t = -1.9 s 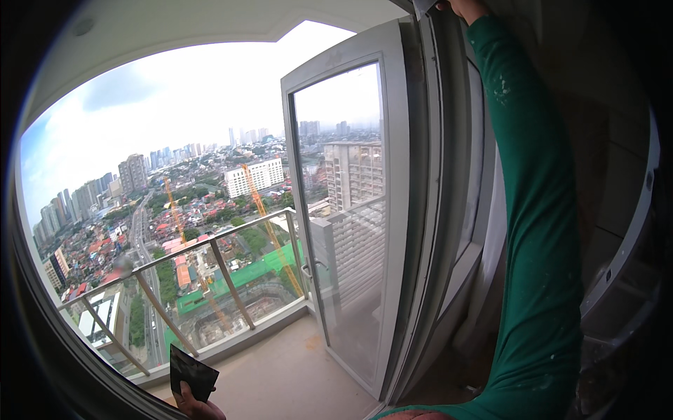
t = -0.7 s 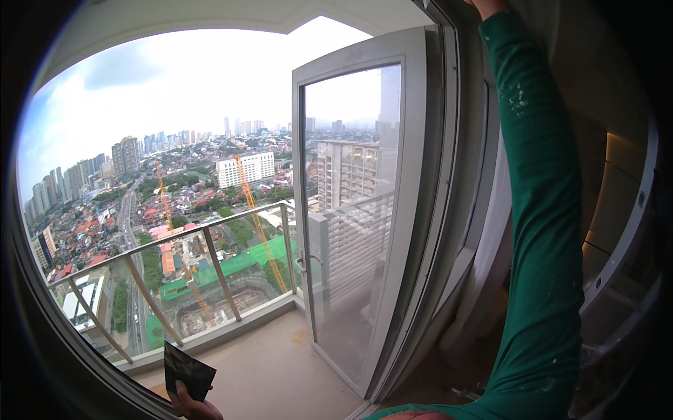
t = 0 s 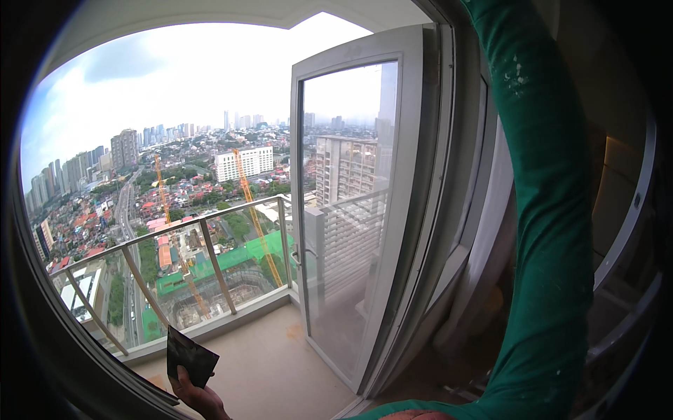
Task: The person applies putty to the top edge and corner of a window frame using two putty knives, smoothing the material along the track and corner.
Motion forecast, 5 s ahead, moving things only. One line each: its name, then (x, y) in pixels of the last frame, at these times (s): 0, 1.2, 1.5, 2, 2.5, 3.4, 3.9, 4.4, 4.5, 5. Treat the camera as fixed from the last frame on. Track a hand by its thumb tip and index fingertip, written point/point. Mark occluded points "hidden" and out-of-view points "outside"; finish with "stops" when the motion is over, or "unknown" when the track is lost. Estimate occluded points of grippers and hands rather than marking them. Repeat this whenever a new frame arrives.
dark rectangular putty knife: (190, 357) (54, 290) (54, 307) (68, 304) (67, 312) (64, 297) (121, 324) (324, 354) (334, 357) (359, 358)
gray rectangular putty knife: hidden (437, 30) (423, 6) outside outside outside (431, 255) (360, 357) (364, 361) (393, 333)
left hand: (177, 368)/(176, 357) (48, 321)/(34, 297) unknown
right hand: outside (448, 36)/(449, 37) outside/(433, 2) outside/(443, 3) outside outside (421, 268)/(435, 238) (363, 361)/(354, 349) (370, 358)/(359, 354) (402, 329)/(392, 326)

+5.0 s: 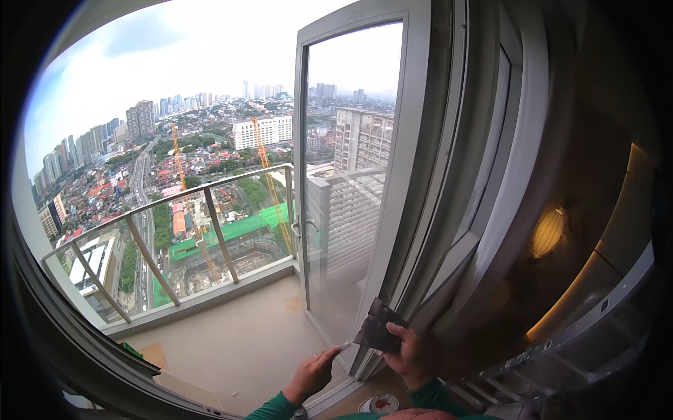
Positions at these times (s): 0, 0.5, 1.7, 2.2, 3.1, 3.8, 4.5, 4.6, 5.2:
dark rectangular putty knife: (341, 348) (309, 296) (416, 273) (393, 330) outside outside outside outside outside
gray rectangular putty knife: (380, 327) (333, 307) (426, 307) (384, 350) outside outside outside outside outside
left hand: (327, 356)/(333, 344) (304, 299)/(311, 299) (403, 278)/(412, 269) (382, 330)/(390, 336) (386, 403)/(386, 412) (416, 393)/(430, 416) (342, 375)/(410, 386) (337, 376)/(405, 385) (355, 387)/(408, 398)
right hand: (389, 324)/(380, 319) (332, 312)/(336, 299) (435, 309)/(434, 311) (388, 350)/(386, 358) outside outside outside outside outside

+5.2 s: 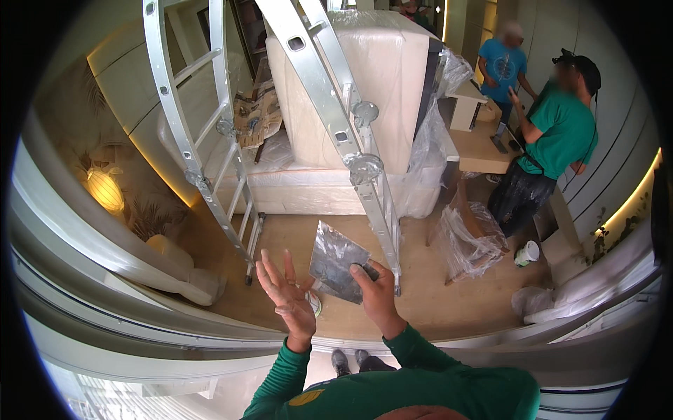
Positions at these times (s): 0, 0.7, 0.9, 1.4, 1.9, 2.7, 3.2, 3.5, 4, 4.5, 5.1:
dark rectangular putty knife: (331, 243) (337, 239) (337, 240) (344, 235) (347, 234) (337, 248) (314, 247) (338, 262) (321, 289) (340, 305) (292, 279)
gray rectangular putty knife: (341, 270) (345, 266) (345, 266) (352, 260) (352, 259) (353, 270) (360, 257) (363, 261) (366, 255) (363, 270) (362, 262)
left hand: (275, 313)/(257, 260) (350, 367)/(348, 366) (333, 333)/(341, 337) (302, 368)/(304, 377) (336, 364)/(337, 370) (319, 265)/(336, 258) (301, 260)/(310, 249) (334, 275)/(335, 261) (306, 289)/(307, 292) (336, 279)/(347, 287) (268, 276)/(286, 273)
right hand: (354, 268)/(348, 268) (357, 261)/(355, 267) (357, 260)/(355, 266) (363, 254)/(361, 261) (365, 251)/(362, 259) (362, 259)/(356, 259) (372, 247)/(368, 252) (371, 249)/(370, 258) (375, 246)/(370, 247) (372, 254)/(366, 253) (371, 247)/(365, 249)

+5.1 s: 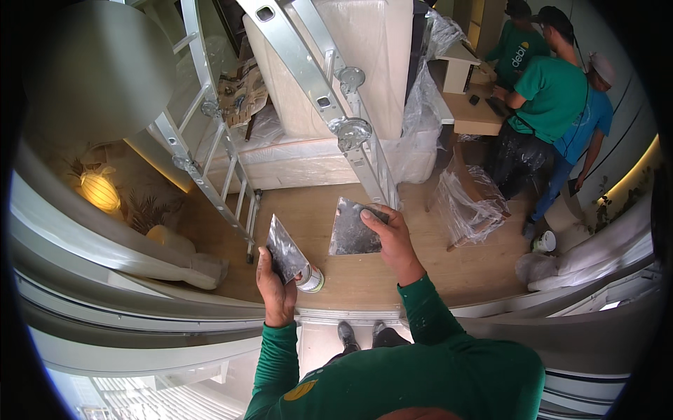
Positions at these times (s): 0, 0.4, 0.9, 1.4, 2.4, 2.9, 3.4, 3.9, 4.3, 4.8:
dark rectangular putty knife: (285, 250) (302, 247) (291, 230) (301, 223) (304, 246) (263, 274) (272, 343) (266, 393) (265, 382) (147, 392)
gray rectangular putty knife: (355, 228) (339, 231) (334, 258) (344, 235) (333, 238) (323, 270) (294, 329) (288, 375) (298, 378) (195, 391)
left hand: (260, 249)/(278, 244) (295, 251)/(293, 251) (281, 236)/(281, 237) (298, 236)/(299, 223) (285, 248)/(291, 244) (247, 284)/(249, 275) (273, 352)/(269, 341) (259, 403)/(260, 393) (256, 392)/(259, 379) (146, 408)/(141, 388)
right hand: (364, 212)/(357, 214) (341, 229)/(339, 220) (335, 244)/(337, 237) (350, 219)/(347, 223) (333, 238)/(333, 232) (325, 257)/(324, 258) (292, 319)/(290, 316) (287, 372)/(281, 369) (294, 383)/(289, 373) (194, 389)/(185, 374)

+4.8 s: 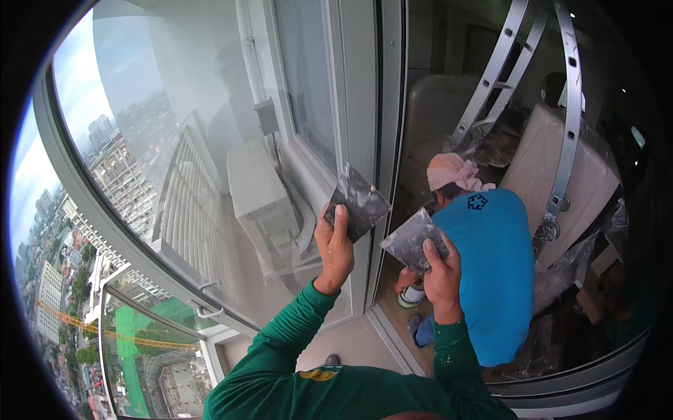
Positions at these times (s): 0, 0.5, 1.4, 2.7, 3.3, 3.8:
dark rectangular putty knife: (356, 204) (303, 187) (265, 274) (264, 281) (142, 275) (134, 258)
gray rectangular putty knife: (415, 241) (344, 161) outside hidden hidden hidden
left hand: (338, 207)/(345, 197) (290, 187)/(302, 177) (257, 275)/(265, 270) (255, 282)/(263, 279) (149, 284)/(133, 283) (123, 267)/(123, 255)
right hand: (430, 238)/(423, 228) (359, 154)/(353, 141) unknown

